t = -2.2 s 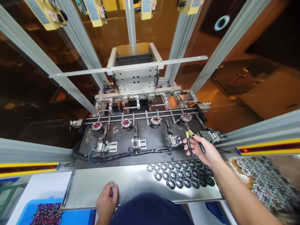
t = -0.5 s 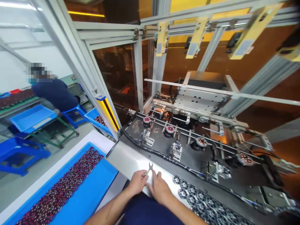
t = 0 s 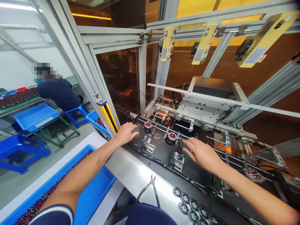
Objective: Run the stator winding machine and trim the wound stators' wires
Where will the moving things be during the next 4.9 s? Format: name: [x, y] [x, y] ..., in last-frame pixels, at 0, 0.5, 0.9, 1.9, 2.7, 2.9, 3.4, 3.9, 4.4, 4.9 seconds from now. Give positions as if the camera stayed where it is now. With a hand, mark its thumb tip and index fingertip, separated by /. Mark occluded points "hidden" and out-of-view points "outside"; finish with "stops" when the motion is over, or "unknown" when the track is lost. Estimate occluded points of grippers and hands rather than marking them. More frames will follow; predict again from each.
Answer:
red wound stator: [148, 125] [149, 126] [148, 126] [136, 140] [130, 164] stops
red wound stator: [172, 136] [172, 136] [171, 136] [153, 178] [137, 169] stops
copper wound stator: [205, 152] [205, 152] [205, 152] [205, 152] [205, 152] [205, 152] [207, 152] [211, 152] [145, 155] [125, 174]
copper wound stator: [254, 174] [254, 174] [254, 174] [254, 174] [254, 174] [253, 173] [251, 174] [251, 174] [255, 172] [141, 182]
left hand: [137, 133]/[137, 129] [148, 128]/[150, 124] [148, 127]/[150, 124] [138, 143]/[138, 143] [176, 148]/[178, 144] [198, 152]/[205, 147] [204, 155]/[207, 151] [211, 154]/[211, 153] [146, 161]/[149, 161] [128, 177]/[126, 174]
right hand: [184, 150]/[181, 145] [172, 141]/[171, 136] [170, 141]/[169, 135] [154, 182]/[152, 181] [250, 172]/[249, 169] [252, 176]/[253, 171] [249, 177]/[249, 173] [250, 177]/[249, 172] [254, 172]/[256, 171] [144, 186]/[141, 185]

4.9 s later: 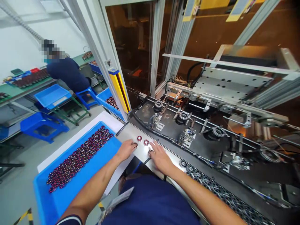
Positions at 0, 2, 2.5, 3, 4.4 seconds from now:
copper wound stator: [150, 152] hidden [144, 150] stops
bare stator core: hidden hidden hidden [165, 153] [158, 104]

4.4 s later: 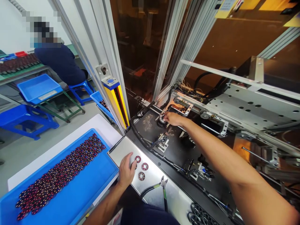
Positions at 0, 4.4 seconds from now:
right hand: [160, 121]/[159, 119] outside/[97, 216]

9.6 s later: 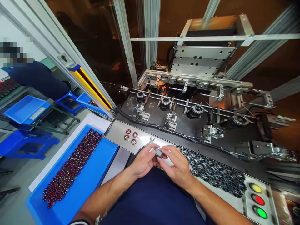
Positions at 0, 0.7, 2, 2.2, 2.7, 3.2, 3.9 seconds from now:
bare stator core: [159, 153] [170, 156] [196, 110] [196, 110] [199, 109] stops
bare stator core: [179, 148] [179, 148] [179, 148] [179, 148] [175, 150] [183, 159] [187, 173]
left hand: [156, 150]/[160, 148] [163, 162]/[166, 151] [163, 151]/[162, 150] [167, 153]/[168, 151] [175, 155]/[176, 154] [186, 166]/[180, 157] [181, 178]/[194, 168]
right hand: [160, 157]/[159, 151] [179, 153]/[176, 160] [195, 111]/[193, 110] [194, 111]/[193, 110] [201, 105]/[202, 104] [186, 164]/[183, 155] [198, 179]/[186, 181]

